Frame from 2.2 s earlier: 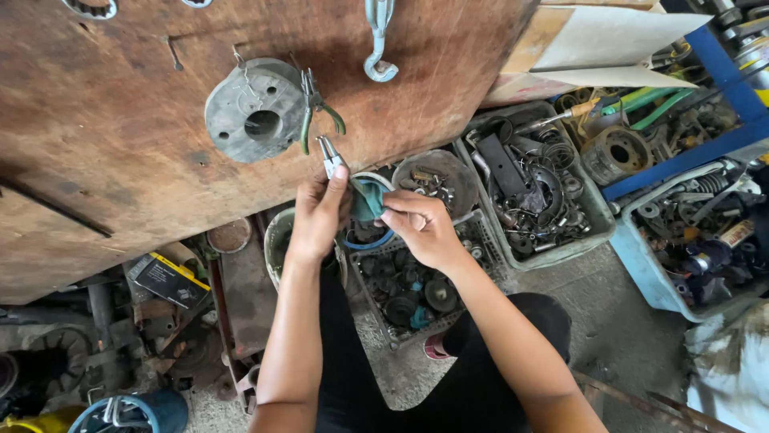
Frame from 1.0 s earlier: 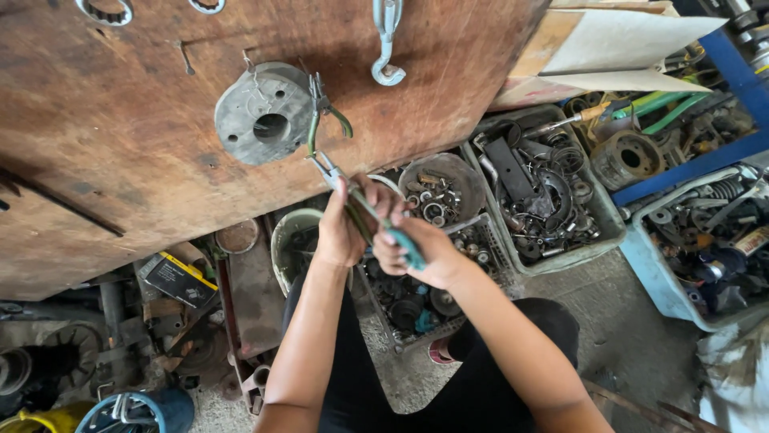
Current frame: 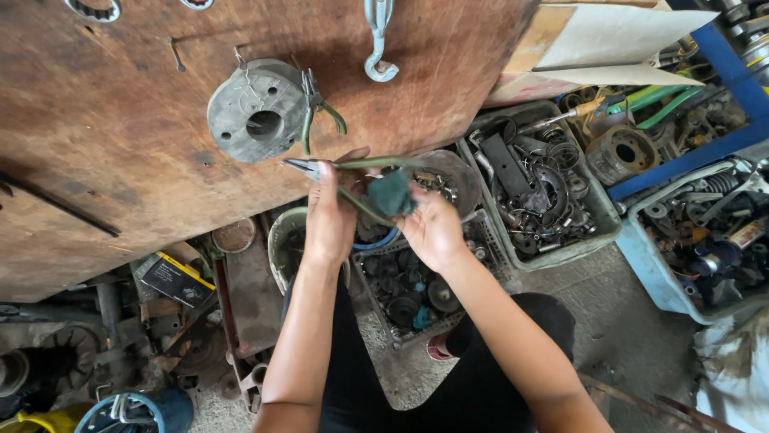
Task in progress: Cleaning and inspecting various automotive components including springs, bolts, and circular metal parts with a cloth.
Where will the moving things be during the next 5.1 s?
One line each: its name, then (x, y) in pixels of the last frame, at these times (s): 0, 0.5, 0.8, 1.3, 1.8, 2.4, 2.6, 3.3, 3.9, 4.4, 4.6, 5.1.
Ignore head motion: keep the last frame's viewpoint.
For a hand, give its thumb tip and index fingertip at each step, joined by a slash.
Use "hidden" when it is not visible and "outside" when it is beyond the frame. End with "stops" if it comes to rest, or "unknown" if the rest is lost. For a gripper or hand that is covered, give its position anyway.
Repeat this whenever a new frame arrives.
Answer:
long-nose pliers with green handles: (346, 177) (381, 203) (331, 179) (325, 127) (347, 121) (296, 47) (307, 51) (309, 100) stops
teal cleaning cloth: (390, 192) (387, 229) (388, 247) (399, 211) (366, 154) (329, 91) (336, 100) (361, 132) (417, 200) (445, 200) (447, 200) (470, 214)
left hand: (321, 161)/(366, 151) (372, 194)/(415, 187) (307, 163)/(351, 152) (328, 124)/(350, 133) (358, 139)/(354, 123) (299, 100)/(289, 77) (296, 109)/(292, 78) (298, 140)/(291, 77) (397, 163)/(390, 124) (402, 247)/(393, 231) (399, 246)/(391, 231) (400, 225)/(385, 209)
right hand: (418, 191)/(394, 183) (389, 218)/(385, 241) (384, 231)/(395, 255) (398, 201)/(398, 219) (374, 157)/(372, 157) (328, 81)/(332, 80) (336, 88)/(335, 83) (357, 149)/(359, 123) (409, 214)/(419, 193) (437, 209)/(449, 191) (442, 210)/(453, 190) (458, 223)/(470, 208)

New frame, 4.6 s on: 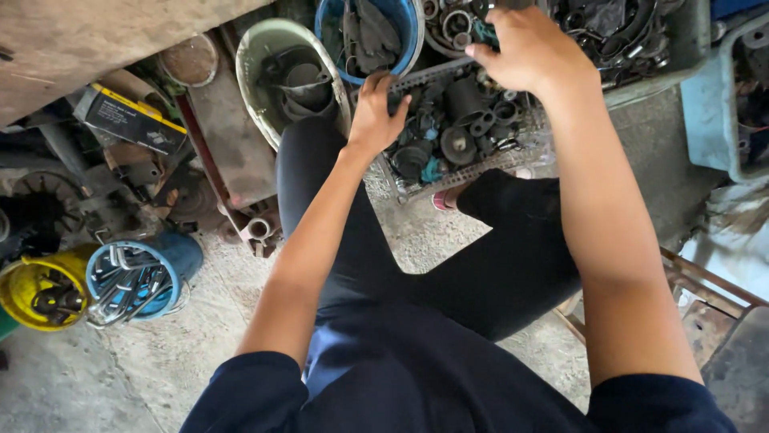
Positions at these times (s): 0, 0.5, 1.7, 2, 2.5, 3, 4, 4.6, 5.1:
teal cleaning cloth: (483, 34) (511, 59) (446, 29) (436, 30) (446, 14) (425, 13) (288, 77) (323, 40) outside
shiny metal ring sleeve: (458, 26) (458, 26) (458, 26) (458, 26) outside outside hidden hidden hidden
left hand: (405, 98)/(395, 76) (409, 67)/(390, 39) (326, 115)/(287, 84) (324, 52)/(288, 30) (350, 77)/(320, 54) (350, 29)/(362, 42) (289, 82)/(267, 31) (263, 79)/(261, 32) (275, 92)/(239, 18)
right hand: (473, 50)/(494, 16) (491, 72)/(513, 48) (434, 35)/(444, 25) (426, 38)/(436, 33) (439, 16)/(451, 5) (410, 21)/(418, 12) (299, 96)/(276, 7) (321, 53)/outside (324, 18)/outside

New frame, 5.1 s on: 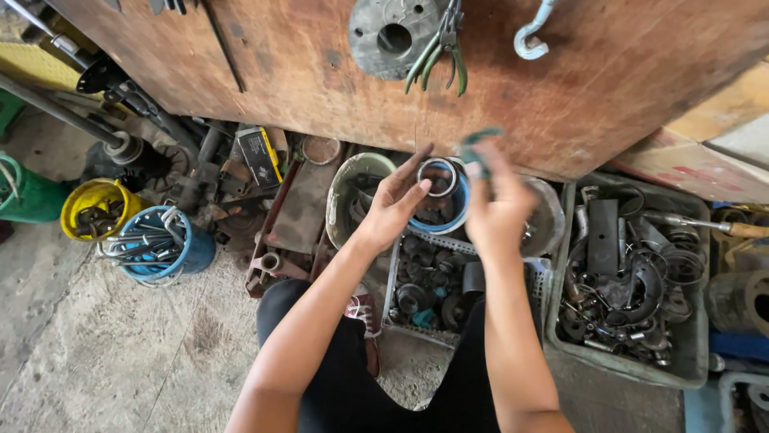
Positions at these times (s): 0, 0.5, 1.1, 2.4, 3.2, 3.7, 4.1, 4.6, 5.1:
teal cleaning cloth: (476, 149) (432, 171) (456, 181) (448, 204) (441, 194) (449, 195) (441, 190) (448, 193) (434, 188)
shiny metal ring sleeve: (436, 178) (418, 171) (448, 192) (433, 216) (430, 207) (438, 211) (422, 210) (438, 213) (425, 208)
left hand: (426, 183)/(432, 146) (400, 161)/(421, 154) (437, 181)/(449, 183) (439, 197)/(443, 204) (437, 192)/(444, 187) (440, 199)/(451, 191) (433, 201)/(440, 200) (440, 206)/(451, 201) (426, 199)/(434, 197)
right hand: (476, 166)/(480, 145) (430, 200)/(444, 158) (438, 198)/(468, 171) (416, 230)/(450, 183) (416, 221)/(447, 177) (419, 221)/(454, 186) (412, 232)/(441, 178) (406, 227)/(450, 179) (410, 223)/(442, 175)

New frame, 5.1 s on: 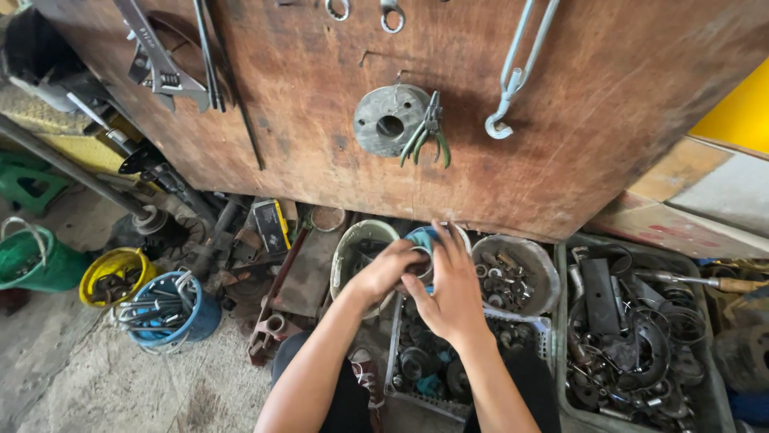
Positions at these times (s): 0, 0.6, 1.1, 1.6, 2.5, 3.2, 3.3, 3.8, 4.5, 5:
teal cleaning cloth: (424, 243) (448, 246) (460, 227) (415, 260) (459, 253) (449, 235) (445, 233) (426, 254) (447, 237) (438, 247)
shiny metal ring sleeve: (418, 262) (426, 247) (436, 237) (410, 240) (428, 236) (430, 229) (424, 222) (409, 230) (434, 254) (431, 263)
left hand: (420, 255)/(428, 254) (442, 264)/(441, 236) (439, 245)/(444, 228) (388, 219)/(421, 237) (448, 258)/(419, 198) (441, 251)/(420, 209) (428, 237)/(422, 206) (379, 221)/(420, 216) (422, 227)/(448, 235) (421, 231)/(437, 261)
right hand: (403, 274)/(431, 232) (445, 262)/(440, 242) (452, 244)/(455, 233) (415, 276)/(410, 254) (472, 251)/(464, 236) (457, 253)/(454, 231) (448, 259)/(448, 228) (435, 270)/(426, 243) (448, 249)/(458, 236) (442, 253)/(445, 237)

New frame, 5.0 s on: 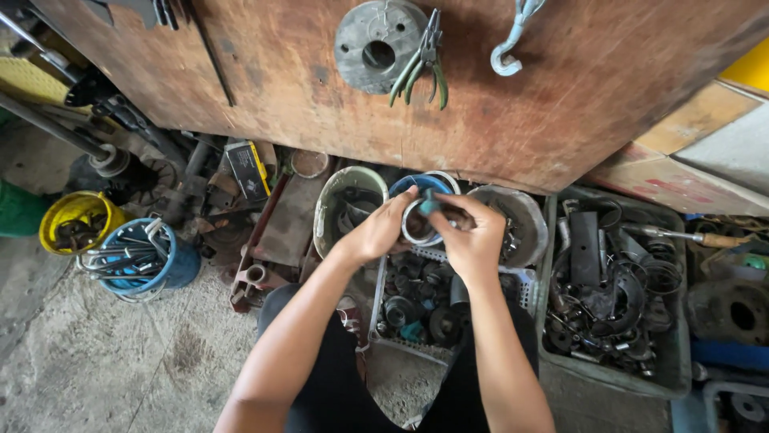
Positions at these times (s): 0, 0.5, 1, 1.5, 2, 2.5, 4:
teal cleaning cloth: (428, 206) (414, 216) (404, 244) (453, 217) (502, 216) (519, 251) (507, 224)
shiny metal ring sleeve: (419, 223) (409, 199) (393, 208) (436, 203) (486, 217) (511, 242) hidden
left hand: (409, 188)/(425, 220) (398, 180)/(425, 197) (385, 222)/(393, 179) (441, 228)/(433, 184) (477, 231)/(494, 193) (471, 253)/(475, 217) (461, 242)/(448, 216)
right hand: (432, 213)/(436, 196) (425, 225)/(415, 210) (408, 232)/(401, 221) (446, 224)/(455, 208) (491, 228)/(499, 216) (509, 251)/(515, 244) (497, 225)/(502, 225)

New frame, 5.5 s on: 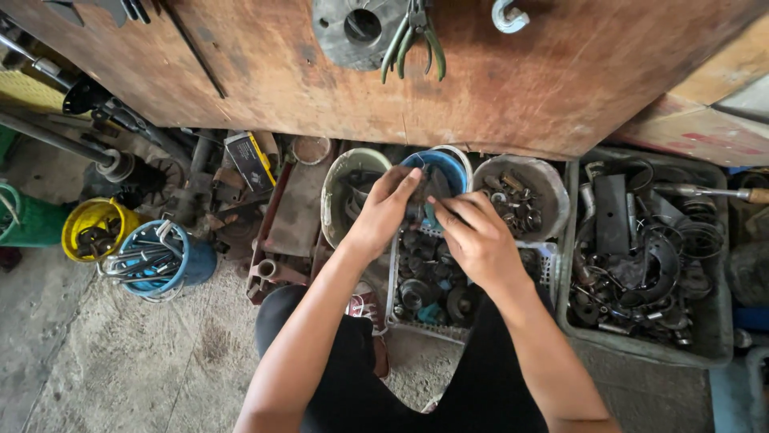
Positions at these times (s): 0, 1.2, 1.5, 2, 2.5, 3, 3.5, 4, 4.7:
teal cleaning cloth: (430, 213) (456, 186) (471, 184) (456, 204) (462, 197) (454, 175) (446, 180) (436, 184) (450, 187)
dark metal part with bolt shaft: (419, 198) (423, 201) (431, 193) (432, 192) (433, 179) (435, 204) (428, 194) (422, 202) (429, 178)
left hand: (415, 171)/(422, 178) (434, 194)/(419, 171) (439, 196)/(428, 170) (437, 191)/(433, 178) (425, 163)/(435, 177) (427, 161)/(428, 202) (422, 162)/(437, 177) (420, 163)/(437, 180) (431, 196)/(430, 164)
right hand: (443, 223)/(431, 200) (463, 207)/(452, 181) (517, 191)/(476, 181) (450, 204)/(450, 186) (478, 201)/(485, 196) (456, 188)/(462, 161) (452, 198)/(455, 184) (441, 199)/(441, 175) (459, 190)/(455, 177)

